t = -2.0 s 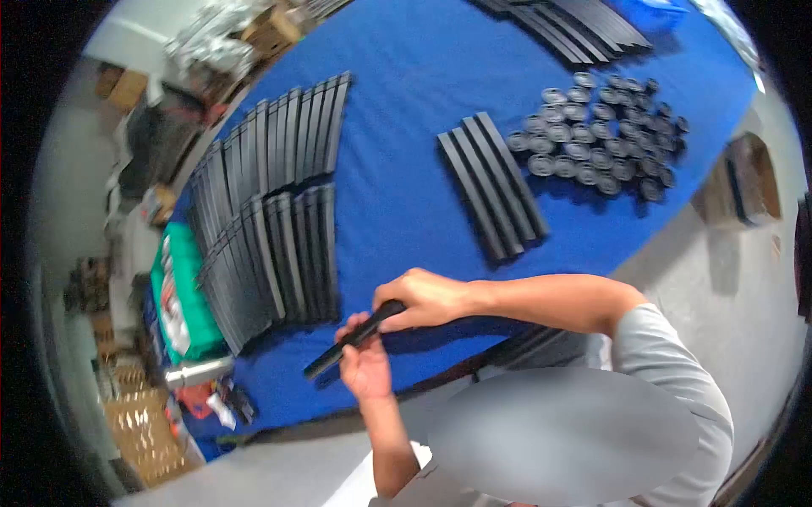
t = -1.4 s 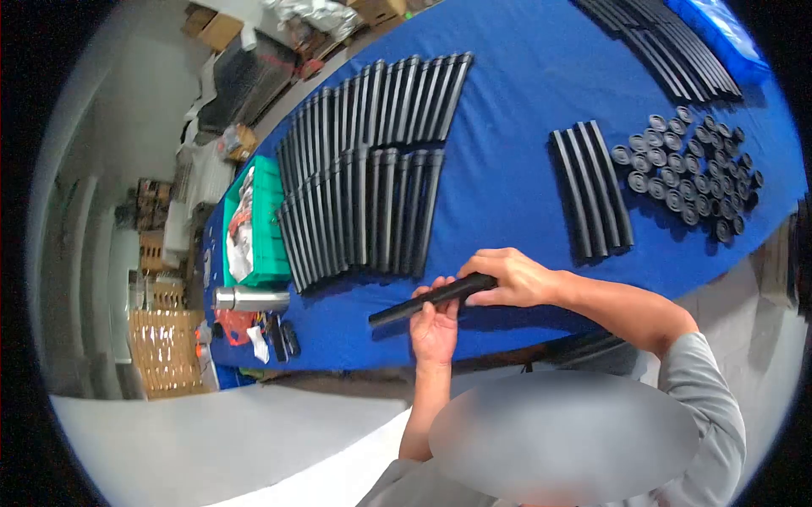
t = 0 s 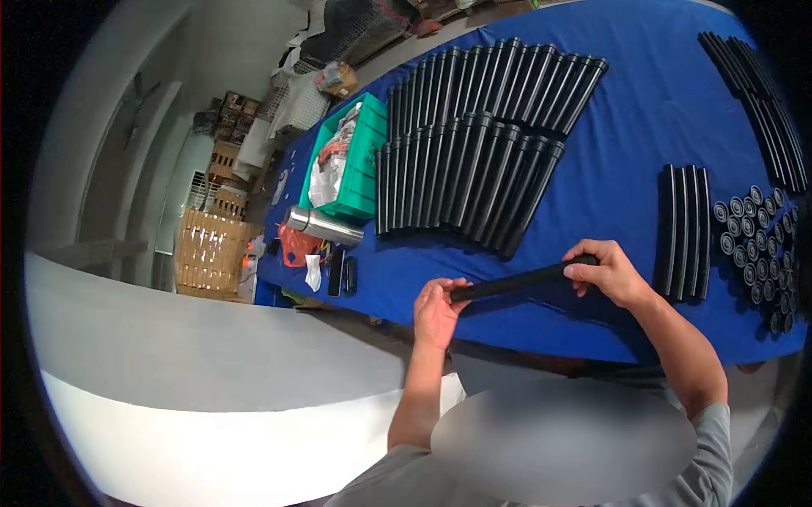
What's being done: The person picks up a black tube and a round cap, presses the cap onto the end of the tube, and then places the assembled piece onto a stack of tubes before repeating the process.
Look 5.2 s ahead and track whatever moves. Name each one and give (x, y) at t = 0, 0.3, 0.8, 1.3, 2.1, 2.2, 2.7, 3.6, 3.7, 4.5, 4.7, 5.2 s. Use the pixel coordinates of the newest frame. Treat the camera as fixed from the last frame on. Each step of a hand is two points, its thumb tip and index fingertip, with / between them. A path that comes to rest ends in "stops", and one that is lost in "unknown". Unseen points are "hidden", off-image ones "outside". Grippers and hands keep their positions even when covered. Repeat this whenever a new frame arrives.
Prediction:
black tube with end cap: (524, 279) (531, 297) (530, 300) (473, 151) (462, 73) (462, 77) (460, 79) hidden hidden hidden hidden hidden
black plastic tube: (667, 231) (667, 231) (667, 231) (667, 231) (667, 231) (667, 231) (667, 231) (661, 231) (642, 228) (620, 222) (623, 221) (614, 224)
round black cap: (721, 212) (721, 212) (721, 212) (721, 212) (721, 212) (721, 212) (721, 212) (721, 212) (721, 212) (720, 213) (719, 214) (730, 169)
left hand: (433, 288)/(449, 280) (509, 321)/(510, 293) (507, 323)/(511, 297) (461, 207)/(454, 188) (463, 87)/(447, 80) (464, 89)/(448, 82) (453, 86)/(446, 81) (660, 253)/(673, 224) (651, 234)/(644, 210) (638, 224)/(637, 205) (638, 224)/(637, 204) (626, 226)/(629, 208)
right hand: (566, 269)/(565, 265) (562, 284)/(560, 280) (561, 285)/(559, 283) (572, 259)/(568, 226) (569, 264)/(565, 231) (569, 263)/(564, 230) (568, 264)/(563, 236) (557, 325)/(571, 315) (556, 335)/(570, 324) (722, 206)/(725, 178) (720, 223)/(729, 198) (730, 185)/(734, 168)

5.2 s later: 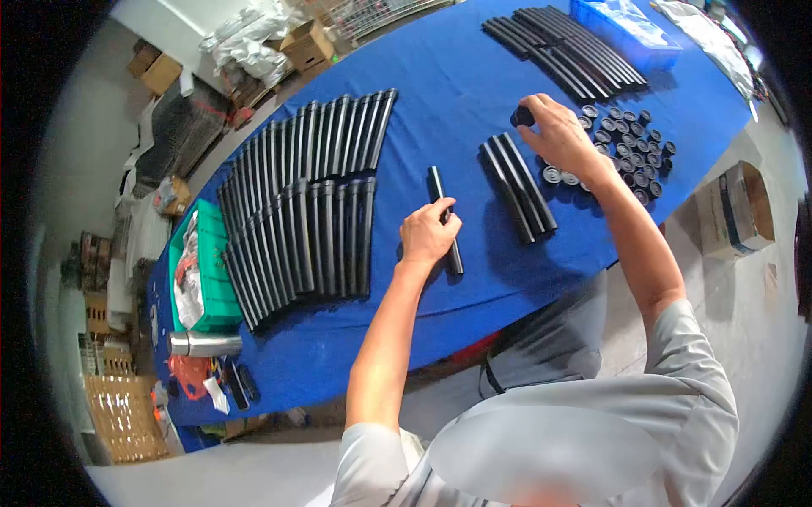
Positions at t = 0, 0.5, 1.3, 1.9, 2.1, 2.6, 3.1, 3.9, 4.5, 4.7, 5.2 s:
black plastic tube: (445, 221) (416, 288) (416, 287) (417, 288) (416, 286) (417, 287) (416, 287) (403, 312) (412, 309) (414, 306) (412, 302)
round black cap: (521, 117) (436, 212) (441, 206) stops
black plastic tube: (509, 193) (509, 193) (506, 186) (515, 167) (518, 167) (508, 170) stops
black plastic tube: (519, 185) (519, 185) (516, 181) (525, 164) (527, 163) (520, 166) stops
black plastic tube: (530, 181) (530, 181) (526, 176) (536, 159) stops
left hand: (452, 215)/(450, 200) (421, 281)/(422, 263) (421, 282)/(421, 263) (421, 283)/(422, 264) (421, 283)/(422, 264) (421, 283)/(421, 264) (427, 279)/(422, 261) (398, 325)/(384, 315) (410, 320)/(392, 297) (410, 319)/(398, 300) (414, 315)/(400, 300)
right hand: (526, 128)/(525, 113) (446, 215)/(435, 200) (515, 244)/(510, 219) (517, 222)/(519, 200) (521, 227)/(517, 194) (451, 204)/(442, 187) (441, 221)/(436, 184) (440, 319)/(401, 297) (445, 304)/(412, 294) stops

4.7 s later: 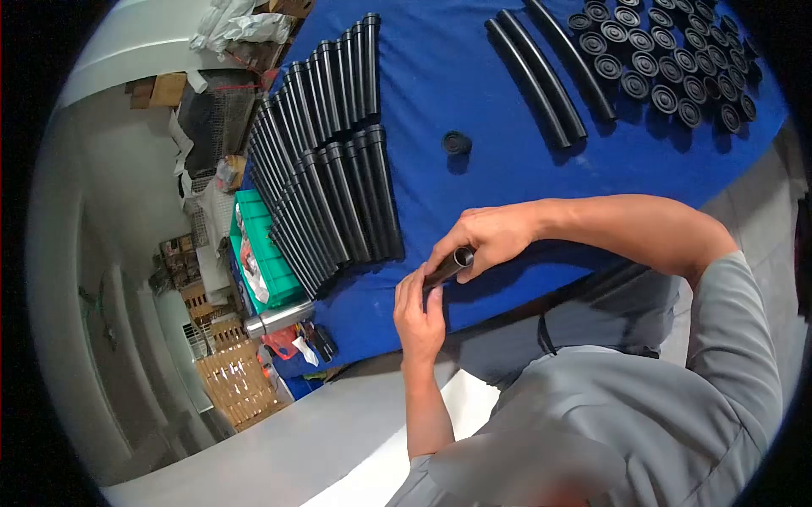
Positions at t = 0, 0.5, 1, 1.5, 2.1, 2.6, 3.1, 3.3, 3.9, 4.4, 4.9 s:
black plastic tube: (443, 271) (442, 268) (439, 260) (436, 260) (438, 253) (438, 248) (438, 249) (415, 256) (431, 257) stops
left hand: (439, 288)/(423, 269) (442, 284)/(427, 267) (438, 281)/(424, 260) (434, 278)/(417, 264) (435, 280)/(420, 258) (438, 278)/(417, 259) (439, 275)/(420, 253) (430, 274)/(417, 262) (433, 280)/(429, 287) (434, 277)/(415, 258) (426, 275)/(413, 256)
right hand: (464, 281)/(430, 271) (462, 283)/(430, 273) (458, 270)/(430, 259) (459, 270)/(431, 258) (460, 266)/(433, 254) (455, 266)/(428, 253) (454, 266)/(430, 250) (455, 278)/(425, 244) (456, 260)/(433, 246) (456, 266)/(420, 261) (453, 267)/(417, 255)

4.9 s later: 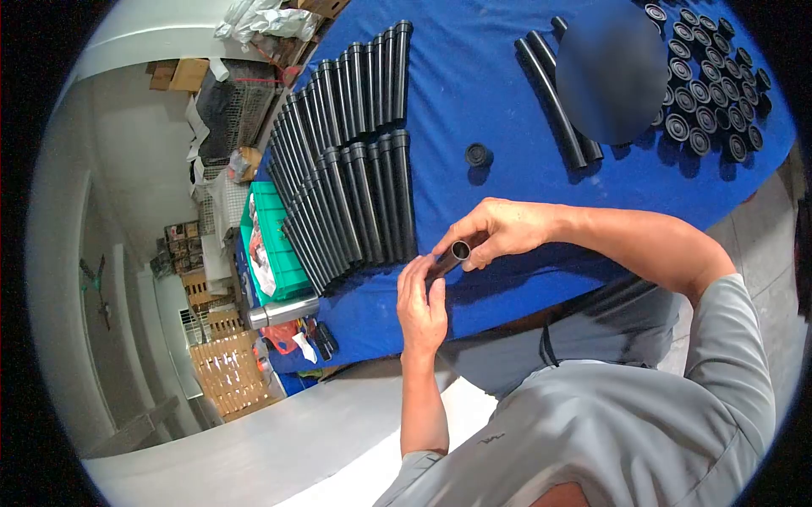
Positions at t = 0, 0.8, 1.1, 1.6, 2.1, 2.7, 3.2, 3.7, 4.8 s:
black plastic tube: (445, 264) (416, 275) (418, 278) (410, 282) (409, 283) (406, 286) (424, 272) stops
round black cap: (478, 155) (477, 156) (476, 156) (466, 211) (461, 243) (463, 244) (480, 228) stops
left hand: (440, 278)/(429, 259) (430, 277)/(424, 259) (441, 279)/(423, 253) (425, 281)/(419, 258) (422, 275)/(418, 259) (427, 272)/(421, 260) (420, 278)/(413, 260) (425, 278)/(418, 263) (427, 280)/(421, 264)
right hand: (470, 271)/(436, 257) (476, 190)/(450, 160) (486, 177)/(465, 158) (469, 230)/(457, 208) (465, 257)/(450, 238) (467, 261)/(450, 242) (465, 254)/(458, 235) (462, 255)/(457, 238) (469, 258)/(462, 241)

